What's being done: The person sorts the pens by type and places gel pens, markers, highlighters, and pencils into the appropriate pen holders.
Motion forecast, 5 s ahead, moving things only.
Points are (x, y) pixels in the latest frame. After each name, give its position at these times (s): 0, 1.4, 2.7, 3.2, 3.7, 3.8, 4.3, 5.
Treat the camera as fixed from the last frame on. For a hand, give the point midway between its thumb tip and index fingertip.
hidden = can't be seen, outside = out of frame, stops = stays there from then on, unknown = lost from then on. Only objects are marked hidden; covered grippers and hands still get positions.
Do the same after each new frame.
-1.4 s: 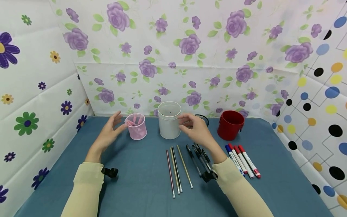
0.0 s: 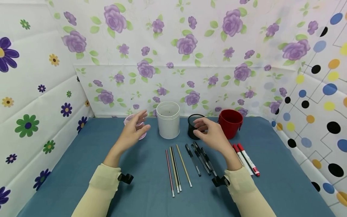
left hand: (147, 117) (159, 116) stops
right hand: (191, 127) (196, 128) (188, 134) (175, 147) (166, 161) (166, 162) (167, 167) (167, 168)

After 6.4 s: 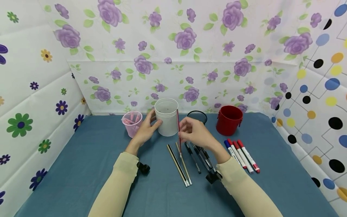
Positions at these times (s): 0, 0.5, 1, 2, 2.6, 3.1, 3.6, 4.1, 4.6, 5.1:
red striped pencil: (179, 133) (185, 99) (185, 86) (171, 90) (168, 98) (166, 107) stops
right hand: (176, 131) (182, 101) (182, 87) (169, 91) (166, 98) (169, 98) (178, 110) (177, 141) (174, 158) (173, 166)

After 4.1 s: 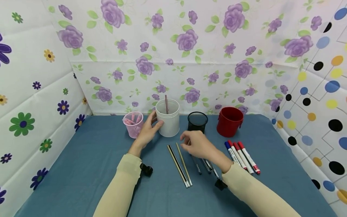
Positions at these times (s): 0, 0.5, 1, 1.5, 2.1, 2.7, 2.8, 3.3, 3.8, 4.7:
yellow pencil: (177, 166) (177, 166) (176, 167) (174, 168) (174, 167) (177, 159) (179, 154) (187, 135) (195, 108) (183, 84)
right hand: (178, 142) (175, 159) (173, 166) (172, 168) (172, 167) (177, 160) (178, 156) (185, 139) (192, 113) (179, 91)

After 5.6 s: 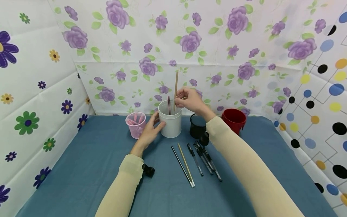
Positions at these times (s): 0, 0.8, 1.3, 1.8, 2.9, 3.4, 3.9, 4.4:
yellow pencil: (176, 93) (169, 109) stops
right hand: (173, 99) (173, 101) (181, 108) (182, 122) (179, 145) (176, 153) (175, 160) (176, 162)

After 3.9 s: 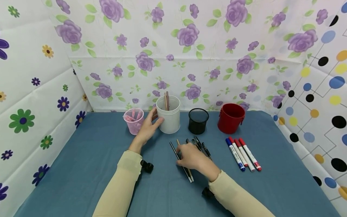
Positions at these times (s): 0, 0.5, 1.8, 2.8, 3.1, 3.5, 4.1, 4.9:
black striped pencil: (181, 162) (179, 163) (177, 146) (187, 126) (192, 111) (193, 89) (185, 74) (173, 84)
right hand: (174, 156) (175, 158) (175, 145) (184, 128) (188, 114) (190, 93) (182, 80) (171, 89)

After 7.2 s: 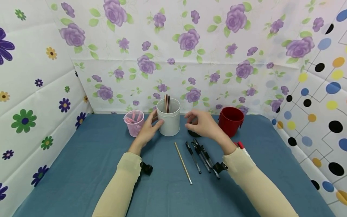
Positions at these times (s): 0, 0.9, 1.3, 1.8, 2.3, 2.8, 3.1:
yellow pencil: (183, 163) (183, 163) (183, 163) (183, 163) (183, 163) (182, 160) (182, 152)
right hand: (183, 122) (180, 146) (179, 154) (177, 157) (177, 158) (178, 156) (178, 149)

